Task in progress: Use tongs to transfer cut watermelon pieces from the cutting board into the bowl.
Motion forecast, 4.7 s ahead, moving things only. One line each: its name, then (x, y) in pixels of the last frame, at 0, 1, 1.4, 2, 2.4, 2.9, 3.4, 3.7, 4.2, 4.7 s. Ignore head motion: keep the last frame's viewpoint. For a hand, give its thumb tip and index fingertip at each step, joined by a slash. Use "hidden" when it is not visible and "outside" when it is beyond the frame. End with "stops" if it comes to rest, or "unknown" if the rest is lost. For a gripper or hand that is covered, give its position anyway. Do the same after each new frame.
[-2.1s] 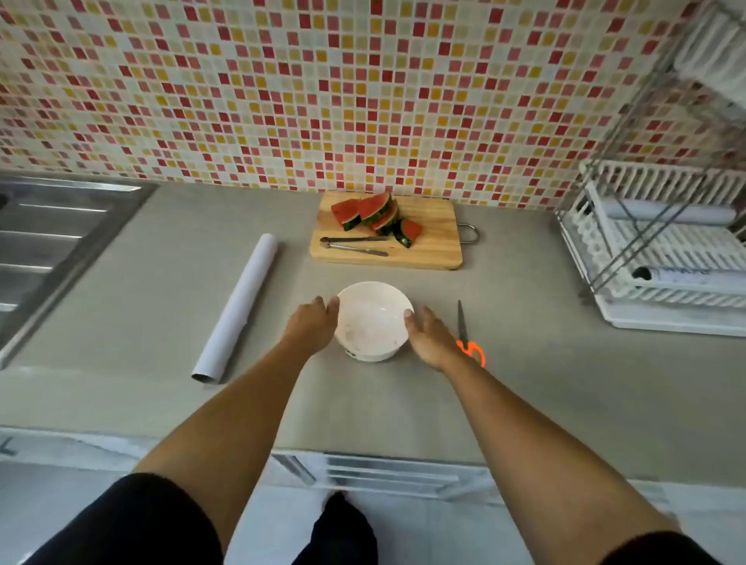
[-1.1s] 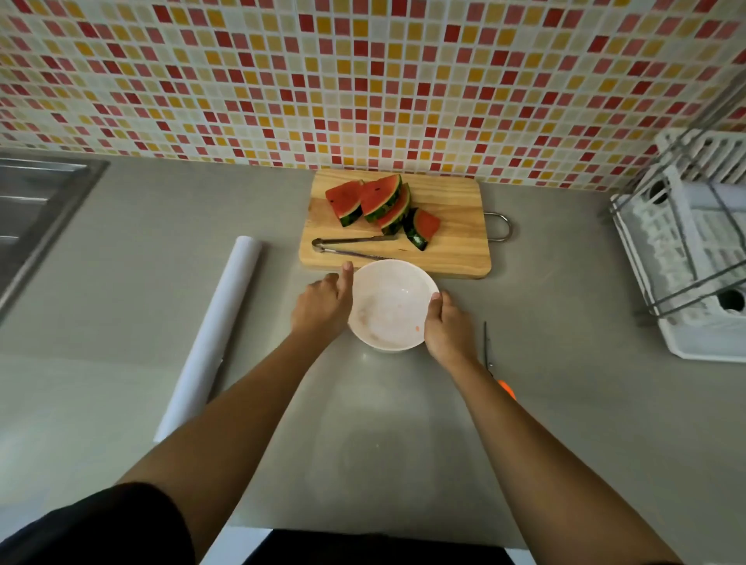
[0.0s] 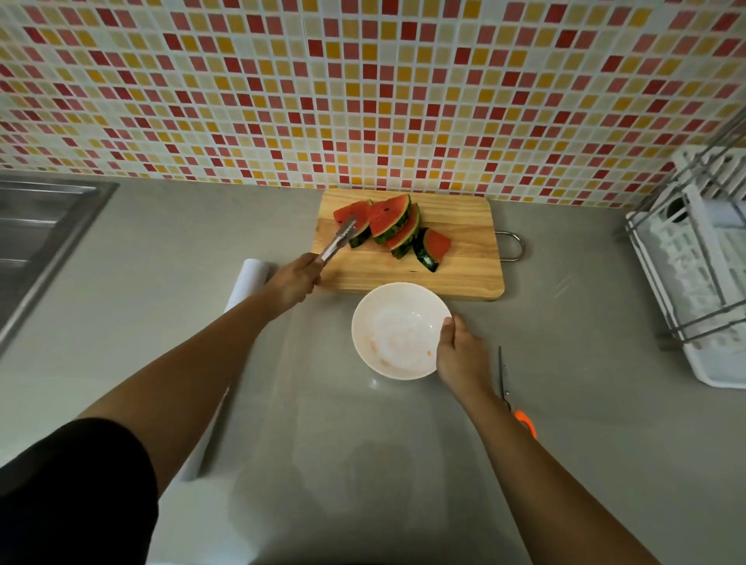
metal tongs: (335, 245) (358, 236) (340, 275) (350, 314) (348, 265) (365, 259) (347, 270) (348, 268) (331, 308) (335, 288)
large watermelon slice: (389, 215) (388, 210) (403, 259) (395, 342) stops
large watermelon slice: (404, 230) (404, 230) (404, 230) (404, 230) (404, 230) (404, 230) (392, 237) (391, 233) (396, 322) (402, 331)
left hand: (321, 256)/(327, 272) (347, 243)/(348, 253) (325, 276)/(328, 294) (345, 298)/(325, 302) (340, 259)/(327, 278) (358, 259)/(356, 273) (334, 272)/(335, 280) (343, 271)/(340, 277) (320, 294)/(316, 309) (324, 271)/(318, 271)

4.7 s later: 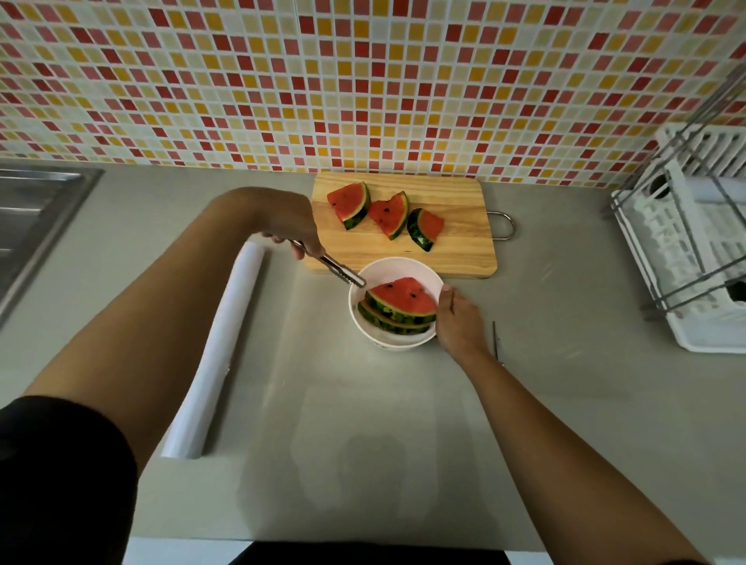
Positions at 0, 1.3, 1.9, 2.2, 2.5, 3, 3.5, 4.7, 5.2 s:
metal tongs: (333, 266) (329, 228) (349, 234) (340, 229) (340, 276) (351, 263) (346, 269) (361, 235) (373, 233)
blunt watermelon wedge: (349, 203) (351, 197) (363, 205) (364, 201) (398, 271) (400, 293) stops
left hand: (322, 249)/(316, 249) (322, 239)/(327, 244) (342, 242)/(342, 247) (331, 237)/(335, 246) (322, 271)/(323, 284) (335, 255)/(336, 253) (330, 266)/(334, 255) (352, 237)/(351, 248) (366, 235)/(363, 242)

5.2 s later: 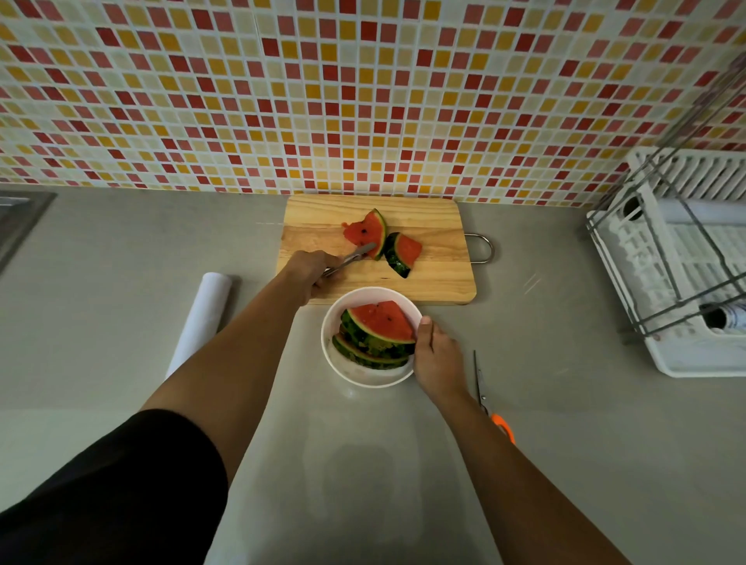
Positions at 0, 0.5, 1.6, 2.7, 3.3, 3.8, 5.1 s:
metal tongs: (347, 260) (329, 256) (306, 314) (339, 322) (373, 252) (347, 234) (337, 248)
notched watermelon slice: (367, 233) (376, 233) (373, 316) (381, 316) stops
small dark-rind watermelon piece: (403, 253) (403, 253) (403, 253) (403, 253) (407, 252) (378, 246) (368, 225)
left hand: (340, 262)/(337, 270) (312, 258)/(315, 271) (294, 310)/(305, 293) (331, 322)/(338, 306) (365, 249)/(355, 263) (336, 232)/(324, 233) (327, 253)/(328, 263)

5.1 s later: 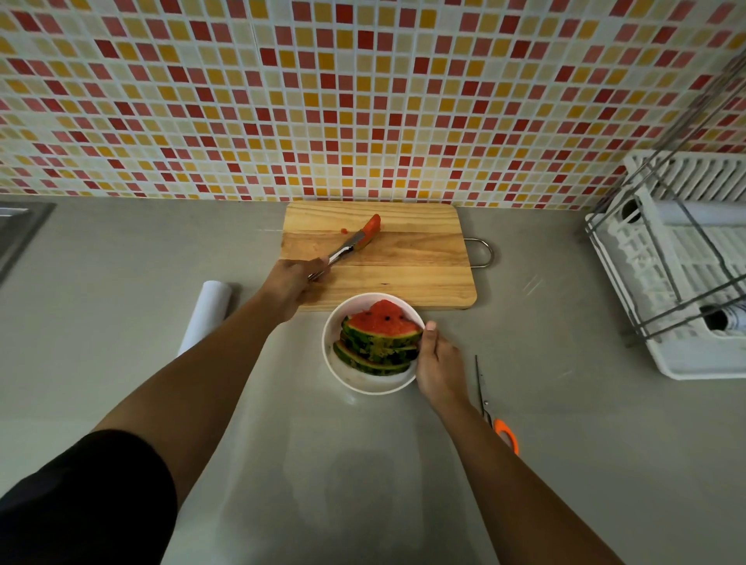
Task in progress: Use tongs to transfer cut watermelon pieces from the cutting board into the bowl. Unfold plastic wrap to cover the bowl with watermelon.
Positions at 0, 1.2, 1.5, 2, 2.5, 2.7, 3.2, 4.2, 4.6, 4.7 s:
white bowl: (373, 344) (375, 342) (375, 342) (375, 343) (375, 345) (375, 345) (367, 357) (367, 400) stops
metal tongs: (337, 255) (307, 350) (346, 347) (301, 234) (312, 231) (313, 230) (305, 246) stops
small dark-rind watermelon piece: (367, 231) (368, 370) (363, 394) stops
roll of plastic wrap: (205, 317) (205, 317) (205, 317) (205, 317) (205, 317) (205, 317) (205, 317) (205, 317) (143, 425) (142, 426)
left hand: (327, 260)/(327, 269) (287, 350)/(298, 325) (322, 353)/(330, 333) (294, 238)/(292, 246) (312, 242)/(297, 246) (321, 237)/(291, 237) (310, 320)/(336, 340) (141, 353)/(152, 363) (190, 362)/(188, 378) (189, 364)/(188, 376)
right hand: (432, 322)/(413, 347) (432, 320)/(414, 339) (430, 320)/(413, 343) (430, 322)/(412, 349) (430, 325)/(412, 353) (431, 324)/(412, 352) (424, 332)/(413, 370) (223, 418)/(238, 371) (232, 435)/(247, 386) (232, 434)/(246, 387)

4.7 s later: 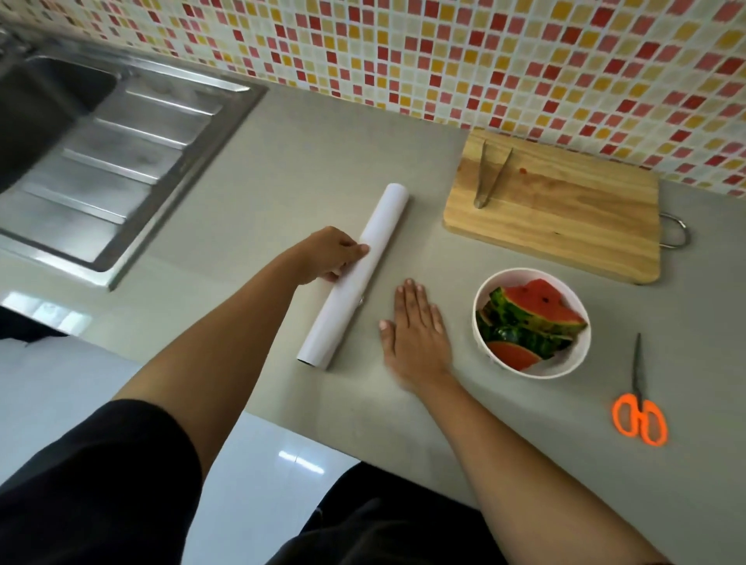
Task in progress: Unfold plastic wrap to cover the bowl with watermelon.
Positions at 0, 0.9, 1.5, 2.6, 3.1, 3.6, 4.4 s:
roll of plastic wrap: (353, 275) outside outside outside outside outside outside
left hand: (366, 248)/(356, 261) (687, 182)/(670, 185) (700, 182)/(687, 179) (711, 159)/(702, 144) (732, 201)/outside outside/(731, 131) outside
right hand: (387, 319)/(404, 284) (671, 309)/(670, 305) (734, 309)/(722, 318) outside outside outside outside

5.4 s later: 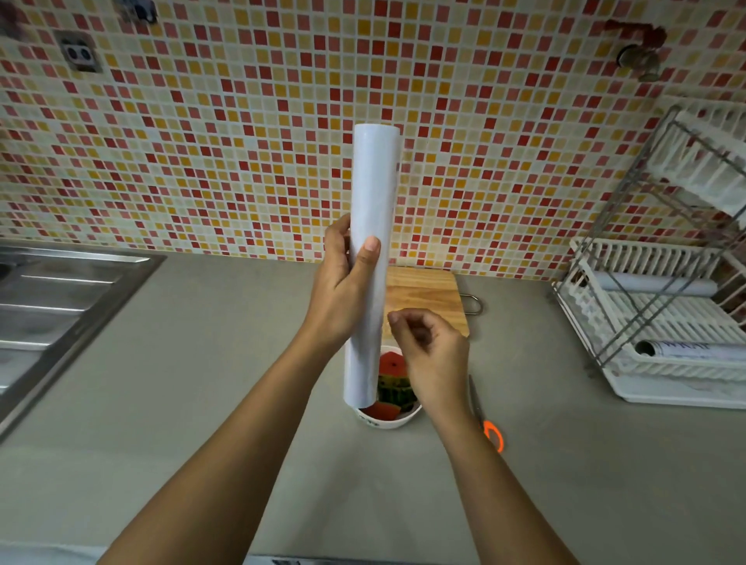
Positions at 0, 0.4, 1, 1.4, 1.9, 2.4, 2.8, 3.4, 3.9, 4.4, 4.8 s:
roll of plastic wrap: (369, 266) (366, 244) (361, 218) (366, 211) (368, 206) (368, 212) (367, 215) (369, 258) (387, 361) (381, 372) (383, 378)
left hand: (374, 238)/(360, 217) (370, 221)/(351, 198) (360, 196)/(343, 177) (384, 201)/(352, 167) (385, 199)/(341, 156) (382, 206)/(355, 196) (379, 207)/(354, 194) (377, 236)/(361, 223) (396, 328)/(384, 323) (396, 330)/(379, 337) (391, 337)/(384, 344)
right hand: (393, 312)/(391, 318) (380, 321)/(382, 328) (394, 321)/(396, 328) (384, 329)/(386, 333) (386, 329)/(391, 322) (379, 333)/(383, 327) (402, 329)/(399, 334) (414, 347)/(407, 340) (412, 315)/(405, 335) (419, 327)/(413, 342) (424, 318)/(404, 335)

